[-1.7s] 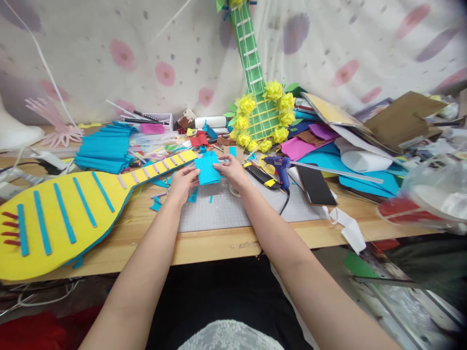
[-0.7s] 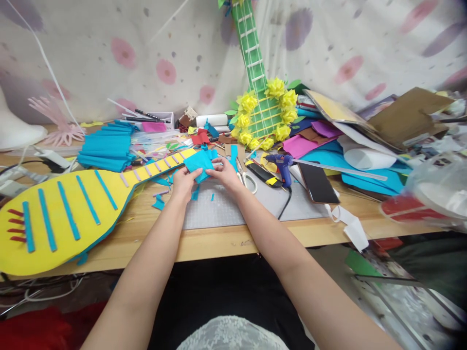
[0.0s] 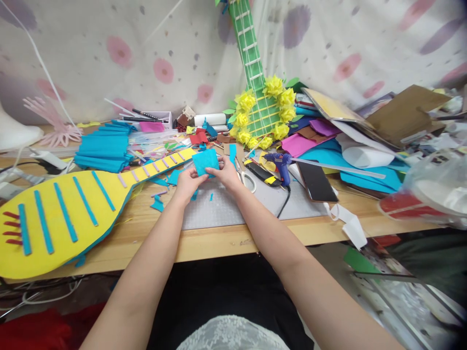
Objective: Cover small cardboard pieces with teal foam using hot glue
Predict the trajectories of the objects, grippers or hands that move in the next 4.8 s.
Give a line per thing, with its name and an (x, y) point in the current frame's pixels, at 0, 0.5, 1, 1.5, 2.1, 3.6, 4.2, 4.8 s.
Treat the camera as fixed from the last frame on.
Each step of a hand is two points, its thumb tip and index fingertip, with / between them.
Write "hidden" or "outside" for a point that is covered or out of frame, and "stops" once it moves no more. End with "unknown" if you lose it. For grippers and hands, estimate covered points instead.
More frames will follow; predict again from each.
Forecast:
teal foam-covered square piece: (206, 162) (206, 163) (205, 163) (208, 173) (210, 178) (205, 175) (197, 171) (190, 161)
left hand: (213, 176)/(208, 171) (216, 177)/(210, 172) (213, 174)/(207, 169) (210, 169)/(204, 170) (207, 166)/(200, 173) (200, 166)/(194, 170) (190, 161)/(187, 169) (198, 170)/(194, 166)
right hand: (204, 169)/(215, 161) (209, 168)/(216, 162) (209, 172)/(217, 164) (209, 173)/(214, 165) (209, 166)/(215, 160) (207, 167)/(213, 159) (205, 171)/(212, 160) (224, 161)/(228, 160)

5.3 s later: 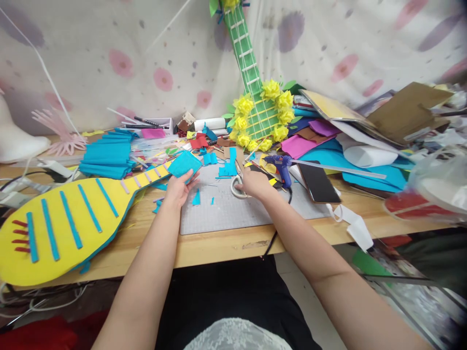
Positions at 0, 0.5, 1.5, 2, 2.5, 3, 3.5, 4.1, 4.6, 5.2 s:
teal foam-covered square piece: (185, 165) (183, 164) (192, 164) (195, 167) (197, 168) (197, 169) (200, 169) stops
white-handled scissors: (239, 181) (239, 172) (222, 173) (222, 175) (224, 175) (224, 175) (225, 174) (227, 175) stops
left hand: (194, 170)/(191, 166) (187, 168)/(186, 165) (195, 167)/(195, 166) (198, 169)/(199, 167) (199, 171)/(199, 169) (199, 171)/(200, 170) (204, 172)/(205, 169) stops
right hand: (237, 186)/(246, 175) (246, 176)/(244, 174) (215, 174)/(222, 187) (215, 175)/(224, 186) (216, 176)/(227, 186) (217, 178)/(230, 186) (218, 176)/(228, 186) (219, 178)/(231, 185) (224, 181)/(234, 180) (222, 181)/(234, 178)

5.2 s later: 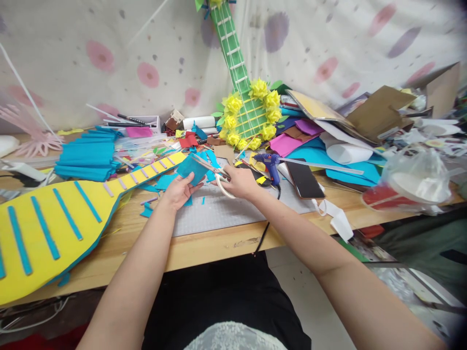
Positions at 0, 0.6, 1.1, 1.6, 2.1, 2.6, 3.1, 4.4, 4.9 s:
teal foam-covered square piece: (192, 170) (186, 168) (184, 170) (184, 171) (185, 171) (185, 172) (188, 173) (206, 181) (198, 174)
white-handled scissors: (217, 176) (219, 179) (213, 181) (212, 181) (212, 180) (212, 178) (210, 178) (217, 162) (224, 175)
left hand: (195, 173)/(196, 169) (190, 174)/(185, 173) (187, 176)/(186, 167) (186, 176)/(185, 168) (186, 175)/(185, 170) (186, 176)/(185, 168) (189, 176)/(190, 164) (194, 174)/(193, 167) (198, 179)/(193, 171)
right hand: (213, 181)/(224, 177) (217, 187)/(226, 182) (209, 191)/(218, 182) (210, 188)/(219, 181) (211, 186)/(221, 181) (212, 184)/(221, 179) (208, 185)/(217, 178) (214, 176)/(216, 169) (220, 188)/(229, 179)

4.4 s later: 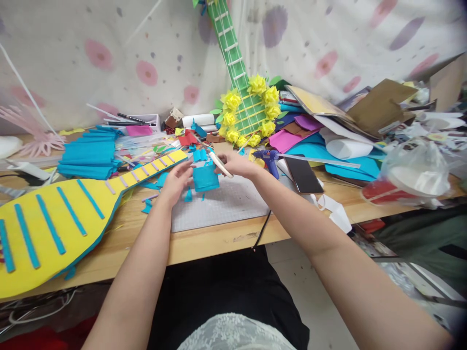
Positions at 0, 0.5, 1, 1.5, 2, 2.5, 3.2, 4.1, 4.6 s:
teal foam-covered square piece: (206, 178) (197, 171) (198, 172) (198, 172) (199, 173) (200, 174) (201, 175) (196, 170) (195, 166)
white-handled scissors: (216, 158) (223, 172) (225, 173) (224, 173) (224, 172) (224, 172) (225, 173) (228, 164) (214, 161)
left hand: (194, 171)/(192, 164) (198, 175)/(193, 168) (199, 176)/(194, 168) (200, 177)/(195, 168) (200, 177)/(196, 168) (201, 178)/(196, 169) (201, 178)/(198, 169) (198, 175)/(194, 167) (199, 173)/(195, 166)
right hand: (213, 173)/(215, 166) (220, 185)/(228, 175) (223, 185)/(231, 177) (223, 183)/(232, 175) (224, 183)/(233, 174) (222, 184)/(231, 174) (223, 182)/(233, 174) (217, 168)/(228, 169) (202, 174)/(210, 166)

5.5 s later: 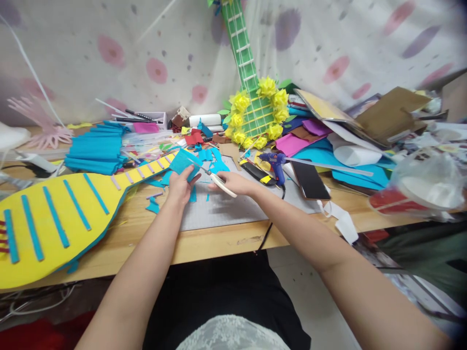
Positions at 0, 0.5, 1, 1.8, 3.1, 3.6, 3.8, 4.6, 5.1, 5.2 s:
teal foam-covered square piece: (185, 164) (187, 169) (187, 169) (191, 171) (195, 172) (195, 172) (195, 172) (207, 173) (194, 170) (194, 170)
white-handled scissors: (213, 177) (216, 177) (217, 177) (218, 176) (217, 175) (217, 176) (217, 170) (218, 155) (222, 175) (224, 175)
left hand: (194, 166)/(189, 165) (196, 167)/(190, 169) (197, 167)/(190, 168) (202, 169)/(196, 170) (206, 171)/(200, 172) (205, 170)/(200, 171) (207, 171)/(202, 169) (210, 172)/(207, 168) (200, 171)/(198, 161) (200, 172)/(197, 161)
right hand: (206, 188)/(217, 187) (206, 182)/(219, 189) (208, 181)/(221, 188) (209, 182)/(223, 188) (207, 180)/(222, 188) (206, 181)/(221, 187) (207, 173)/(221, 182) (208, 168)/(216, 161) (221, 185)/(230, 178) (222, 185)/(231, 178)

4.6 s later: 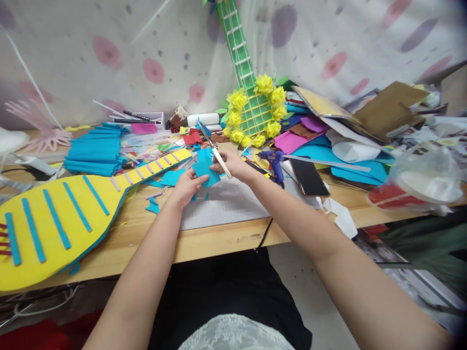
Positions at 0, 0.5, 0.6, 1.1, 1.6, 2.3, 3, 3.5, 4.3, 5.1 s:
teal foam-covered square piece: (206, 172) (193, 169) (193, 169) (192, 168) (192, 168) (192, 169) (193, 169) (196, 170) (198, 172) (192, 172)
white-handled scissors: (217, 154) (221, 174) (222, 174) (223, 175) (223, 174) (223, 174) (223, 173) (219, 172) (219, 171) (228, 166)
left hand: (208, 171)/(205, 167) (199, 171)/(196, 161) (199, 171)/(196, 160) (198, 171)/(195, 159) (198, 172)/(195, 162) (198, 172)/(197, 160) (199, 171)/(198, 158) (202, 171)/(201, 160) (206, 173)/(205, 162) (191, 174)/(194, 169)
right hand: (206, 167)/(215, 160) (220, 184)/(229, 177) (221, 184)/(230, 176) (222, 185)/(230, 177) (222, 185)/(230, 176) (223, 183)/(231, 176) (222, 182)/(232, 173) (217, 181)/(228, 172) (217, 179)/(225, 170) (221, 171)/(232, 173)

